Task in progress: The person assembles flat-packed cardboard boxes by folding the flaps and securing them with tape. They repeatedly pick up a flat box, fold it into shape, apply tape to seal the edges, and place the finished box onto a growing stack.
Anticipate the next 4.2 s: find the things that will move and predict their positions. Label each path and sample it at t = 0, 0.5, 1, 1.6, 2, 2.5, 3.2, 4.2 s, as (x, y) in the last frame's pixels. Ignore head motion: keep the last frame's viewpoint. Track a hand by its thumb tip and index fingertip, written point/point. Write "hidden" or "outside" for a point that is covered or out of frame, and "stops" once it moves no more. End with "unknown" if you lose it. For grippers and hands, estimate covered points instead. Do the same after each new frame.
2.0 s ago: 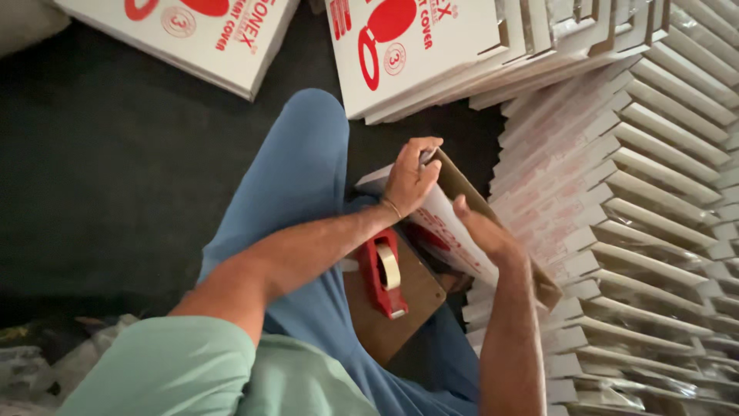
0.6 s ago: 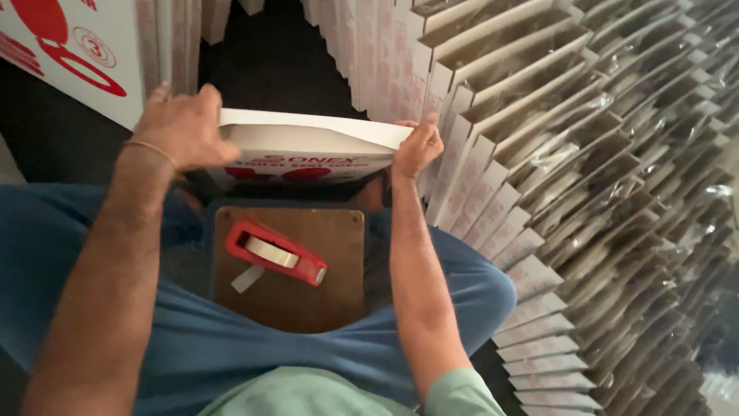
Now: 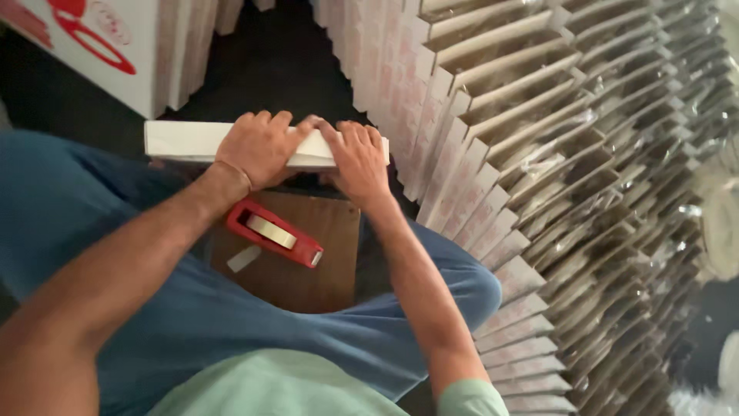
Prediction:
white Sonex cardboard box with red print: (266, 146) (278, 147) (268, 160) (283, 174) (275, 172) (274, 167) (293, 155) (311, 159)
left hand: (293, 182)/(322, 128) (305, 171)/(308, 128) (288, 155)/(289, 144) (279, 152)/(287, 146) (285, 153)/(293, 146) (290, 146)/(304, 142) (296, 146)/(315, 125) (221, 144)/(244, 121)
right hand: (328, 173)/(326, 124) (328, 172)/(328, 133) (300, 171)/(306, 149) (322, 173)/(326, 161) (316, 173)/(294, 158) (286, 176)/(278, 169) (390, 160)/(396, 148) (412, 148)/(409, 139)

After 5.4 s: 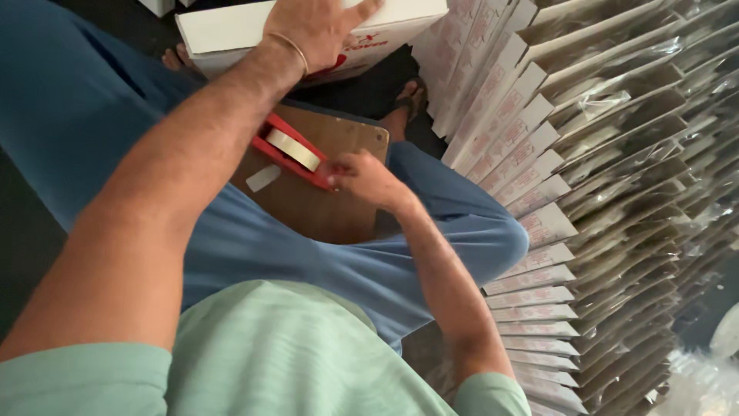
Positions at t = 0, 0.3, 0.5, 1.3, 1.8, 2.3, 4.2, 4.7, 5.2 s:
white Sonex cardboard box with red print: (314, 32) (312, 33) (310, 33) (310, 40) (335, 34) (341, 28) hidden outside (15, 72)
right hand: (332, 177)/(330, 170) (354, 187)/(359, 190) (365, 169)/(367, 172) (367, 71)/(376, 86) (335, 182)/(337, 180) (372, 163)/(373, 161) (423, 170)/(420, 181) (403, 171)/(404, 191) (381, 143)/(387, 162)

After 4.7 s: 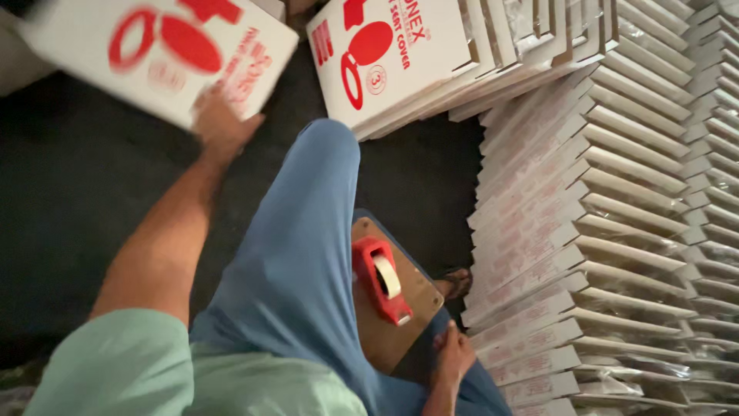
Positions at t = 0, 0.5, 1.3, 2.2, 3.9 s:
white Sonex cardboard box with red print: (162, 49) (202, 73) (197, 49) stops
white Sonex cardboard box with red print: (387, 52) (387, 52) (432, 64) (479, 223) hidden
left hand: (261, 119)/(218, 83) (201, 102)/(212, 106) (273, 78)/(266, 81) (431, 161)/(426, 147) unknown
right hand: (455, 324)/(447, 340) (448, 292)/(444, 309) (477, 130)/(487, 130) (524, 268)/(534, 263) (455, 289)/(457, 290)

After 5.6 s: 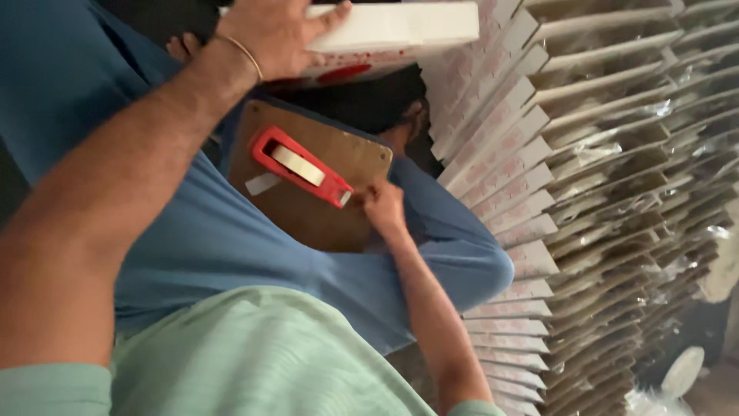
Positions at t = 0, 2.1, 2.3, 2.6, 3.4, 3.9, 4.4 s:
white Sonex cardboard box with red print: outside outside outside outside outside outside (331, 98)
right hand: (362, 190)/(363, 191) (439, 186)/(435, 202) (425, 189)/(421, 201) (396, 193)/(394, 209) outside outside (432, 136)/(435, 131)

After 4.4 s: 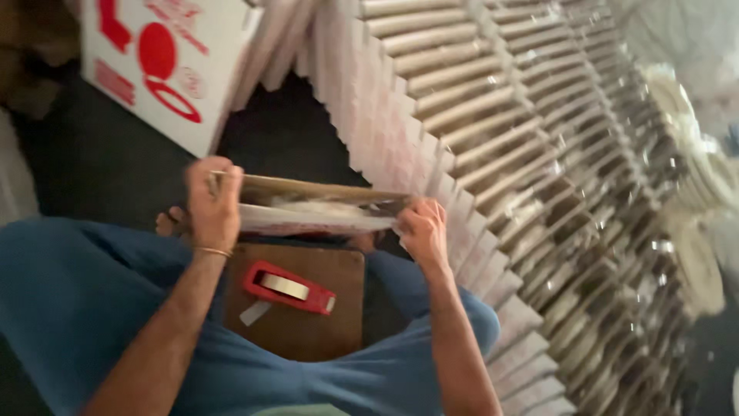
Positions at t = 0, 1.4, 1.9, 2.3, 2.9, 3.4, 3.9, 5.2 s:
white Sonex cardboard box with red print: (314, 214) (241, 173) (209, 177) (226, 179) (253, 187) (281, 201) (299, 214) (282, 186)
left hand: (234, 166)/(211, 156) outside outside/(257, 389) outside/(241, 375) (279, 355)/(282, 336) (220, 176)/(219, 168) (289, 190)/(271, 174) (334, 194)/(343, 151)
right hand: (402, 222)/(403, 218) (366, 177)/(373, 163) (341, 176)/(345, 159) (349, 179)/(350, 164) (371, 190)/(373, 178) (396, 204)/(391, 189) (448, 194)/(417, 208) (318, 297)/(317, 291)

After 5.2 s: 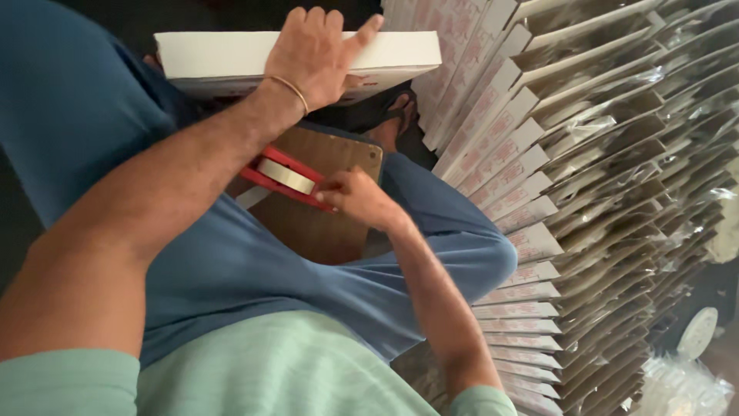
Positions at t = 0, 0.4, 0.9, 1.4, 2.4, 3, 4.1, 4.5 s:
white Sonex cardboard box with red print: (298, 64) (296, 60) (303, 66) (306, 70) (358, 53) (362, 51) outside hidden
left hand: (358, 80)/(378, 20) (361, 81)/(385, 27) (351, 64)/(391, 18) (356, 75)/(384, 30) (332, 75)/(349, 22) (325, 71)/outside outside outside
right hand: (324, 199)/(324, 193) (355, 197)/(363, 199) (380, 63)/(375, 77) (362, 95)/(369, 103) (357, 211)/(369, 214) (348, 60)/(346, 71) (432, 157)/(430, 171) (427, 155)/(426, 168)

